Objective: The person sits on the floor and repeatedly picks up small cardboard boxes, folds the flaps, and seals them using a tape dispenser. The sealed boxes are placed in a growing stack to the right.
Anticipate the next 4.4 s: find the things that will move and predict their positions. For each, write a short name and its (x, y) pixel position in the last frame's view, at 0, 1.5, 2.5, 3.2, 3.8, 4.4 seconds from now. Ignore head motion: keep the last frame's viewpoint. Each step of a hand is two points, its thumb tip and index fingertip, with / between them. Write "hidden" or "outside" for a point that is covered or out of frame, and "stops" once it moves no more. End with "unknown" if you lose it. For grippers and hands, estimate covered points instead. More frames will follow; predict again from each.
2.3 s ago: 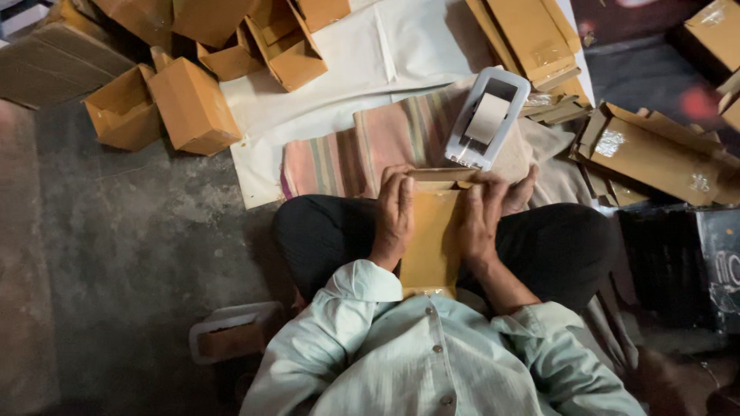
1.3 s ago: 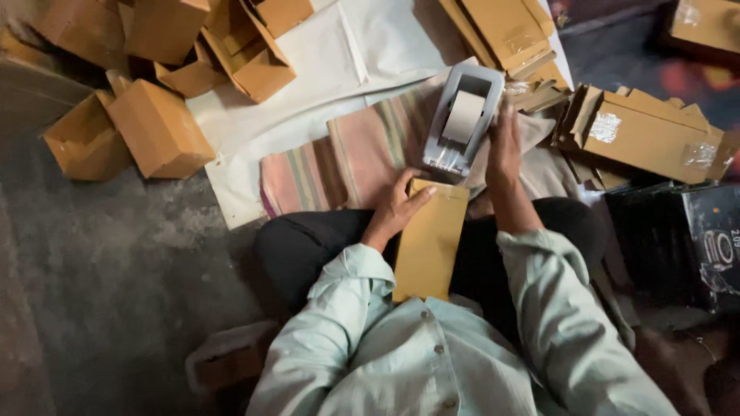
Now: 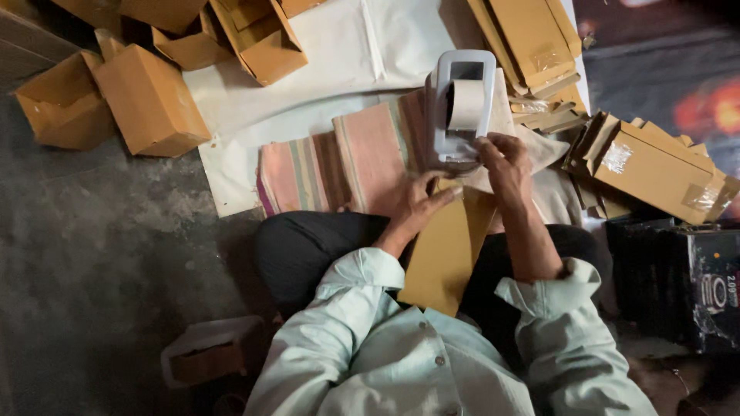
left hand: (458, 194)/(453, 183) (446, 182)/(450, 174) (453, 186)/(447, 174) (464, 168)/(466, 176) (440, 148)/(452, 151) (457, 155)/(464, 174)
right hand: (486, 144)/(485, 144) (474, 189)/(491, 185) (465, 195)/(497, 198) (464, 195)/(467, 196) (471, 196)/(522, 190) (463, 211)/(454, 213)

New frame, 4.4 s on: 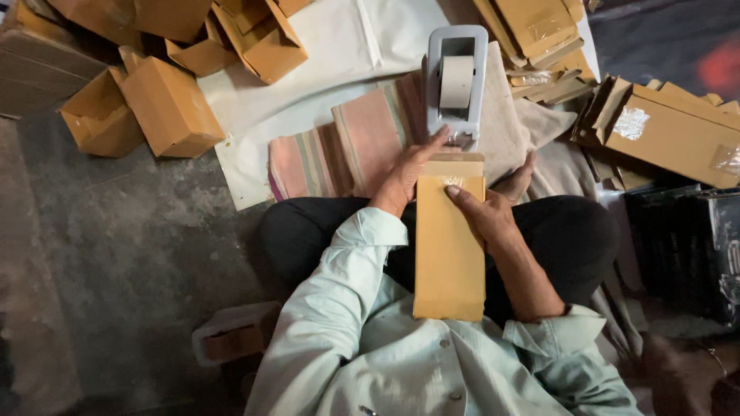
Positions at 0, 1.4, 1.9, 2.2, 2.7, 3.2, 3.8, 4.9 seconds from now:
small brown cardboard box: (450, 239) (437, 252) (432, 256) (434, 256) (439, 253) (464, 239) (457, 235) (457, 239)
left hand: (445, 138)/(458, 158) (440, 196)/(437, 190) (429, 211)/(431, 204) (426, 213)/(436, 209) (440, 204)/(432, 167) (464, 182)/(471, 167) (456, 176)/(464, 161) (450, 173)/(448, 153)
right hand: (454, 192)/(450, 196) (469, 161)/(462, 153) (459, 164)/(462, 164) (459, 163)/(463, 155) (463, 159)/(467, 165) (478, 157)/(496, 157) (473, 181)/(496, 178) (466, 179)/(497, 181)

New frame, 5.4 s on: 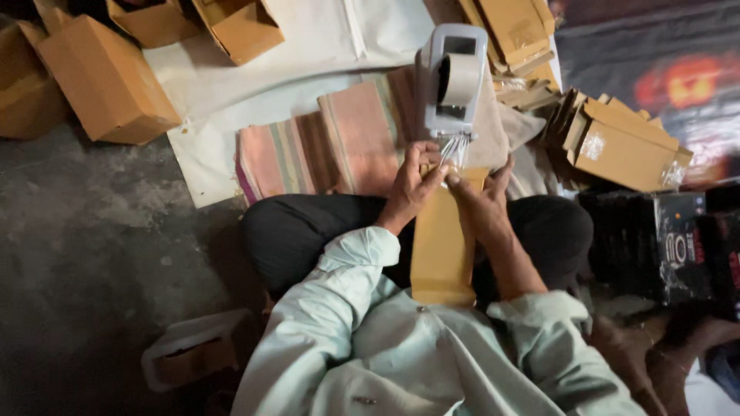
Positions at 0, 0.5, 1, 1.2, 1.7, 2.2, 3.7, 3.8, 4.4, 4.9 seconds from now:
small brown cardboard box: (445, 237) (440, 241) (439, 245) (442, 248) (444, 216) (437, 214) (429, 207) (427, 215) (453, 212) (446, 179)
left hand: (446, 167)/(439, 149) (460, 152)/(458, 156) (441, 192)/(442, 182) (448, 208)/(442, 180) (427, 179)/(400, 170) (382, 193)/(375, 187) (371, 215)/(362, 206) (378, 225)/(363, 214) (421, 209)/(394, 172) (396, 158)/(390, 139)
right hand: (457, 179)/(502, 158) (454, 184)/(492, 167) (438, 224)/(458, 207) (437, 247)/(457, 220) (472, 224)/(506, 193) (495, 202)/(500, 187) (502, 191)/(495, 172) (503, 200)/(502, 165) (509, 196)/(520, 162) (502, 169)/(509, 146)

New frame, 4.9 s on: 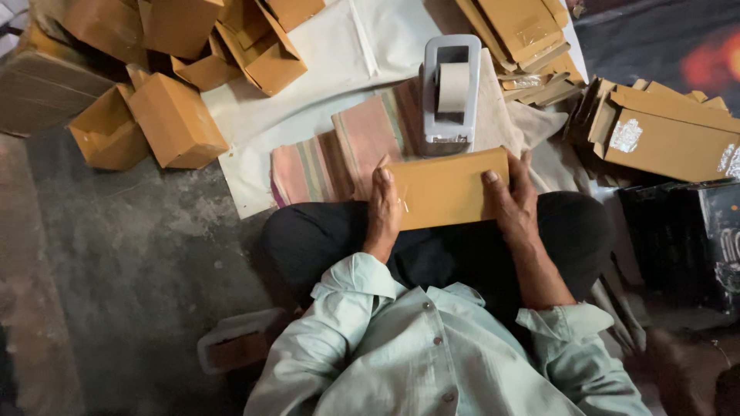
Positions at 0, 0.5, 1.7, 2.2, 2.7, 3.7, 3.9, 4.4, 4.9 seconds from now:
small brown cardboard box: (446, 191) (434, 199) (438, 195) (480, 156) outside stops
grey tape dispenser: (451, 92) (451, 92) (451, 92) (451, 92) (451, 92) (429, 106) (431, 103) (428, 105) (417, 98)
left hand: (389, 173)/(387, 158) (377, 182)/(376, 171) (384, 173)/(383, 163) (367, 181)/(380, 166) (380, 191)/(399, 192) (406, 133)/(397, 108) (412, 119)/(402, 95) (420, 155)/(417, 155) (408, 156)/(408, 150)
right hand: (490, 174)/(501, 153) (474, 192)/(485, 161) (477, 187)/(491, 158) (537, 159)/(548, 141) (521, 158)/(519, 151) (476, 99)/(460, 81) (477, 89)/(461, 70) (467, 71)/(441, 59) (454, 65)/(431, 56)

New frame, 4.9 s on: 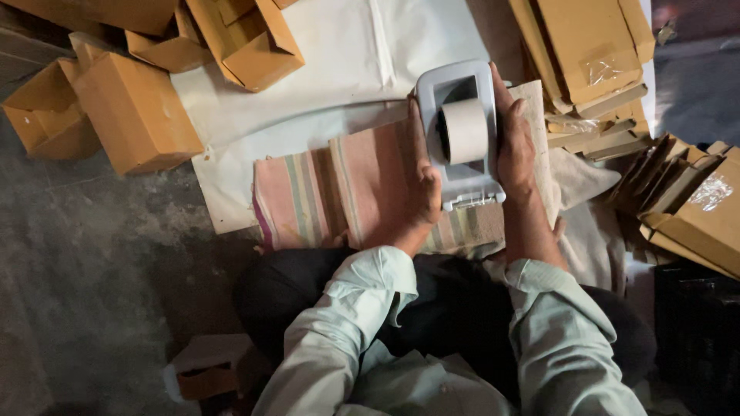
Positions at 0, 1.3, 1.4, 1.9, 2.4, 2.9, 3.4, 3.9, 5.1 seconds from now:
grey tape dispenser: (461, 135) (455, 159) stops
small brown cardboard box: (710, 214) outside outside outside (509, 319) (506, 362) (472, 405) (471, 397) (462, 303)
left hand: (432, 176)/(433, 162) (430, 243)/(429, 239) (428, 236)/(427, 234) (464, 263)/(467, 255) (466, 306)/(475, 281) (435, 302)/(441, 273) (447, 359)/(456, 296) (451, 313)/(451, 292) (463, 237)/(465, 218)
right hand: (523, 104)/(490, 72) (661, 231)/(739, 155) (662, 241)/outside outside (621, 304)/(606, 266) (550, 352)/(561, 323) (519, 358)/(552, 316) (538, 332)/(548, 301) (481, 193)/(483, 191)

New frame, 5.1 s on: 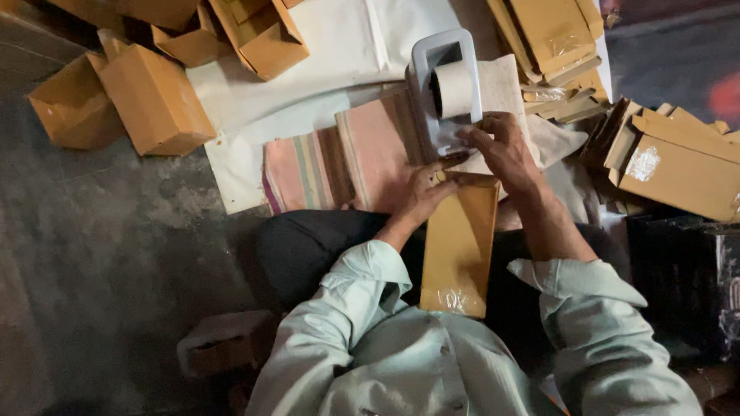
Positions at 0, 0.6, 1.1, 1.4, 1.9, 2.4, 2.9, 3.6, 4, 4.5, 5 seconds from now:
small brown cardboard box: (459, 245) (465, 238) (465, 236) (466, 239) (469, 241) (475, 238) (468, 243) (464, 269) (446, 268) (460, 233) (459, 220)
left hand: (456, 184)/(456, 169) (464, 174)/(469, 158) (456, 174)/(463, 164) (445, 175)/(450, 165) (455, 174)/(456, 175) (460, 168)/(468, 165) (467, 164)/(464, 169) (460, 217)/(469, 191) (462, 232)/(442, 209) (390, 190)/(394, 190) (396, 196)/(395, 178)
right hand: (470, 131)/(472, 132) (468, 130)/(477, 140) (472, 178)/(490, 171) (472, 175)/(486, 175) (469, 175)/(492, 182) (474, 184)/(479, 187) (466, 192)/(472, 182) (458, 256)/(474, 231) (444, 294)/(480, 224) (499, 225)/(539, 188) (523, 199)/(527, 167)

